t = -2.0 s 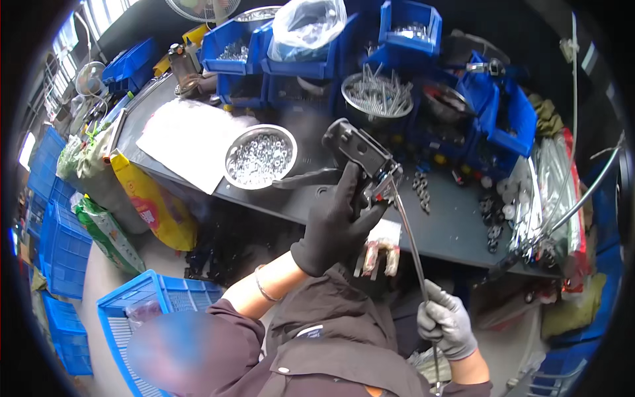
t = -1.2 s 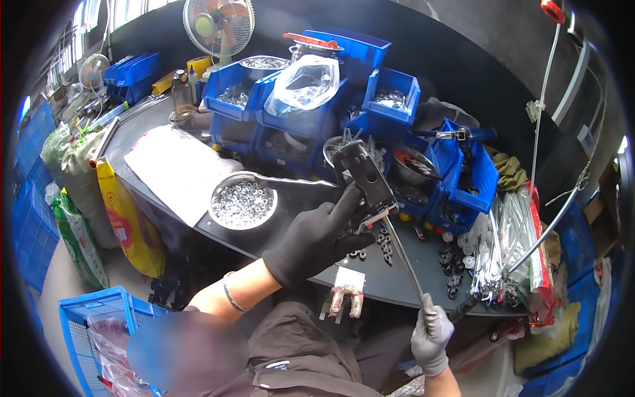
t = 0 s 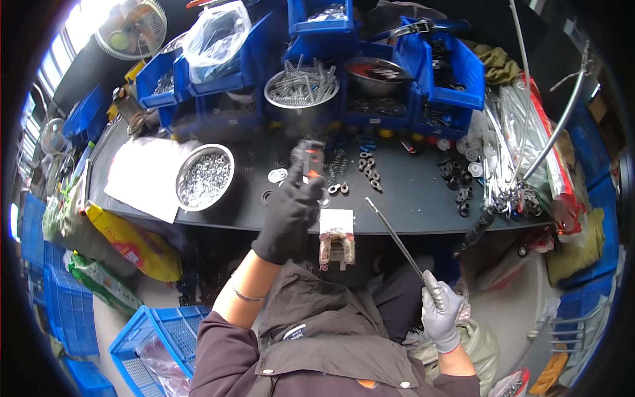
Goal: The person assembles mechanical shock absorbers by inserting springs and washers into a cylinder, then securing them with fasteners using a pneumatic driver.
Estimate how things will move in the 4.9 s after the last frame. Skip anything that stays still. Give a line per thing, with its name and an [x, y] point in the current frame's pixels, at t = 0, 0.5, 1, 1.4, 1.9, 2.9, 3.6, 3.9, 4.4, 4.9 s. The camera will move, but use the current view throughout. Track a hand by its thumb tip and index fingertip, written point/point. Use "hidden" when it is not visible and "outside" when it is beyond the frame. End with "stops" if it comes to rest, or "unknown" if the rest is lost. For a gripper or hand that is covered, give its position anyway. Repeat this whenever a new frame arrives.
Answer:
black caulking gun body with handle: [311, 164] [335, 184] [307, 188] [323, 196] [277, 217] [367, 197] [335, 168] [331, 158] [330, 141] [326, 135]
hooked steel rod: [425, 280] [415, 284] [532, 275] [515, 257] [480, 140] hidden hidden hidden hidden hidden
hooked steel rod: hidden hidden hidden hidden hidden [503, 261] [436, 256] [432, 246] [396, 250] [399, 227]
left hand: [318, 190]/[316, 165] [343, 205]/[336, 182] [310, 211]/[308, 191] [327, 223]/[320, 197] [293, 252]/[279, 221] [368, 234]/[362, 202] [356, 217]/[333, 174] [348, 209]/[324, 161] [339, 192]/[329, 143] [329, 180]/[325, 136]
right hand: [426, 290]/[425, 276] [419, 296]/[416, 284] [535, 269]/[532, 252] [514, 253]/[512, 247] [479, 152]/[481, 147] [507, 260]/[501, 252] [448, 276]/[440, 255] [440, 259]/[432, 244] [405, 262]/[389, 239] [395, 235]/[393, 212]

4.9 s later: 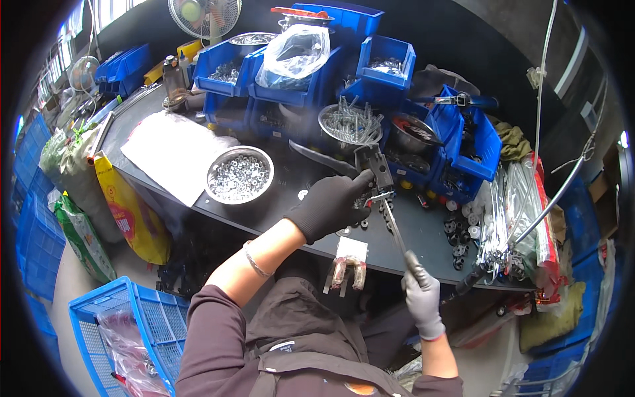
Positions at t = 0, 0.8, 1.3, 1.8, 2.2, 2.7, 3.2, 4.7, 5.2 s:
black caulking gun body with handle: [373, 172] [376, 172] [374, 200] [341, 271] [335, 304] [344, 294] [343, 291] stops
hooked steel rod: [409, 264] [394, 263] [393, 275] [371, 286] [336, 296] [343, 293] [342, 289] hidden hidden
left hand: [364, 211]/[373, 173] [357, 215]/[366, 168] [351, 247]/[369, 196] [330, 335]/[356, 312] [324, 313]/[331, 324] [338, 324]/[336, 314] [333, 331]/[331, 325] [298, 107]/[305, 106] [323, 125]/[325, 124]
right hand: [404, 270]/[406, 251] [392, 274]/[394, 249] [392, 277]/[388, 252] [372, 289]/[374, 284] [331, 311]/[330, 306] [342, 299]/[364, 263] [342, 294]/[354, 270] [433, 356]/[433, 356] [377, 347]/[379, 344]

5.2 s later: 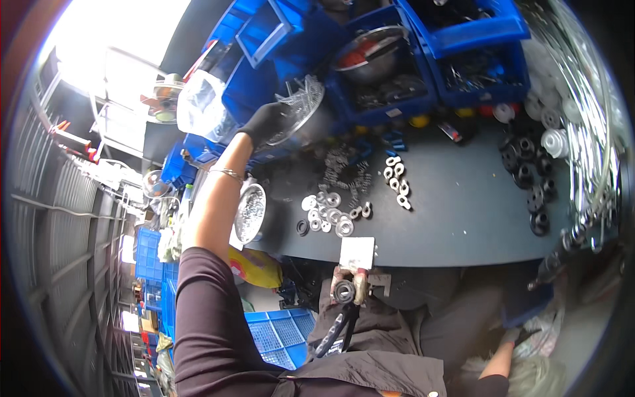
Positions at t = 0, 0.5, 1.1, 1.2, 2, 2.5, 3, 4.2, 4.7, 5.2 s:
long steel coil spring: hidden hidden hidden hidden [299, 167] [306, 243] [342, 291] hidden hidden hidden
long steel coil spring: hidden hidden hidden hidden [308, 170] [389, 207] [412, 229] [267, 183] hidden hidden
black round cup: hidden hidden hidden hidden [397, 311] [384, 259] [400, 275] [448, 225] [437, 202] [440, 203]
left hand: [287, 121]/[291, 117] [288, 108]/[290, 108] [306, 111]/[293, 112] [308, 107]/[297, 106] [282, 155]/[299, 146] [297, 239]/[305, 225] [340, 294]/[340, 284] [262, 194]/[260, 181] [256, 141]/[252, 144] [322, 185]/[320, 178]
right hand: [498, 312]/[503, 307] [492, 311]/[495, 310] [492, 325]/[493, 328] [495, 327]/[495, 330] [410, 289]/[395, 273] [385, 226]/[379, 222] [407, 243]/[404, 240] [443, 216]/[445, 186] [436, 217]/[434, 202] [437, 216]/[438, 205]

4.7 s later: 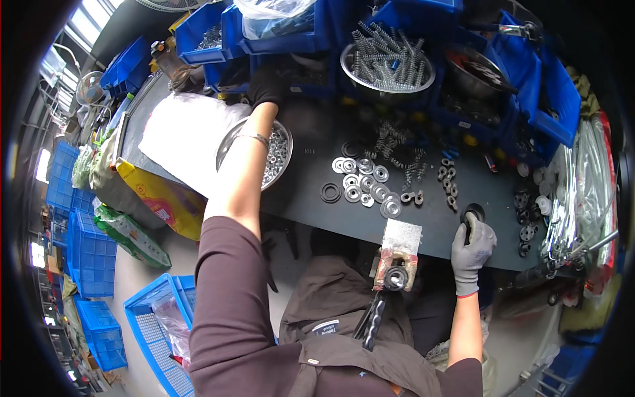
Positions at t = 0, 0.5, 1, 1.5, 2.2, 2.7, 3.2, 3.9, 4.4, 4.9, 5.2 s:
black round cup: [472, 216] [474, 218] [474, 214] [394, 277] [401, 278] [402, 278] [410, 280] [401, 281] [392, 282] [391, 275] [392, 276]
black plunger disc with holes: hidden hidden hidden hidden hidden [406, 274] [411, 279] [402, 280] [394, 282] [391, 278] [393, 276]
left hand: [289, 66]/[276, 67] [353, 151]/[349, 142] [397, 254]/[401, 249] [389, 308]/[399, 248] [404, 306]/[410, 246] [408, 298]/[416, 259] [412, 297]/[418, 258] [408, 300]/[417, 259] [402, 301]/[412, 260] [377, 318]/[395, 295] [382, 314]/[393, 293]
right hand: [465, 227]/[471, 215] [466, 226]/[472, 218] [464, 224]/[468, 219] [404, 296]/[402, 289] [518, 163]/[521, 158] [409, 288]/[408, 274] [413, 298]/[407, 282] [403, 299]/[400, 283] [396, 301]/[392, 284] [407, 292]/[396, 282] [406, 294]/[398, 281]

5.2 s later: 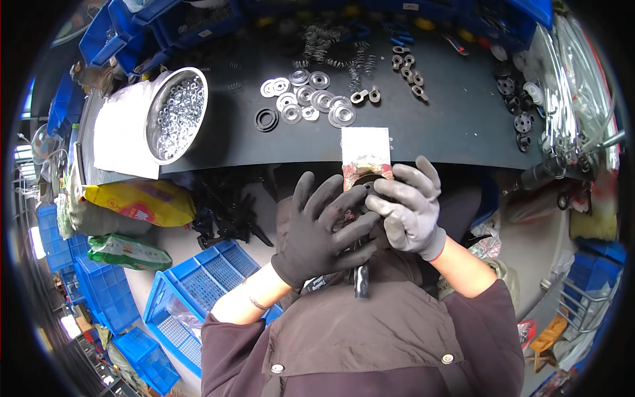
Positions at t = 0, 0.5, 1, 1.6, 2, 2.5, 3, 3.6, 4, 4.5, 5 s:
black round cup: [367, 197] [366, 199] [363, 194] [376, 194] [376, 195] [382, 194] [384, 196] [389, 196] [396, 198] [396, 201] [393, 193]
black plunger disc with holes: [367, 197] [367, 200] [363, 195] [376, 193] [375, 195] [382, 194] [383, 195] stops
black pneumatic driver: [543, 174] [543, 174] [543, 174] [548, 225] [508, 187] [520, 219] [499, 220] [455, 196] [456, 220] [440, 224] [459, 222]
left hand: [369, 246]/[373, 217] [363, 245]/[371, 221] [362, 240]/[369, 211] [372, 241]/[381, 212] [376, 242]/[382, 214] [380, 245]/[387, 214] [380, 244]/[390, 215] [399, 225]/[396, 164] [407, 221]/[397, 171] [404, 225]/[396, 176] [399, 217]/[392, 167]
right hand: [388, 216]/[375, 201] [383, 212]/[374, 209] [534, 165]/[571, 170] [554, 254]/[579, 182] [509, 178]/[513, 111] [555, 206]/[546, 173] [510, 199]/[527, 165] [400, 190]/[439, 108] [394, 207]/[429, 133] [372, 223]/[424, 142] [396, 211]/[408, 158]

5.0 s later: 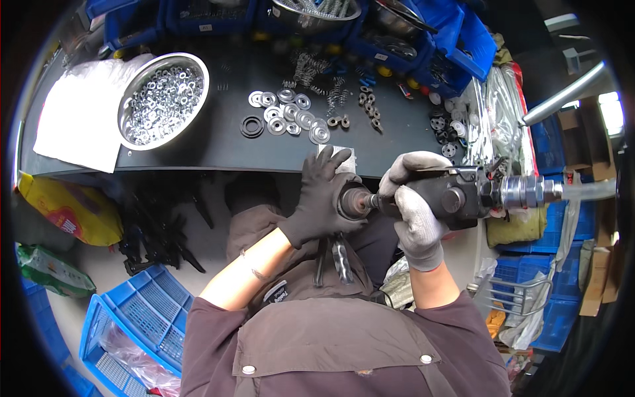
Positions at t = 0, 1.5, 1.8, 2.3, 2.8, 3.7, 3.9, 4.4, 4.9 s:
black pneumatic driver: [437, 198] [436, 178] [441, 206] [439, 199] [437, 169] [446, 198] [442, 195] [434, 179] [426, 171]
right hand: [397, 194]/[410, 157] [395, 174]/[408, 138] [392, 205]/[406, 159] [397, 195]/[412, 153] [415, 166]/[416, 131] [405, 197]/[416, 153] [401, 192]/[414, 154] [408, 181]/[410, 135] [385, 170]/[398, 139]

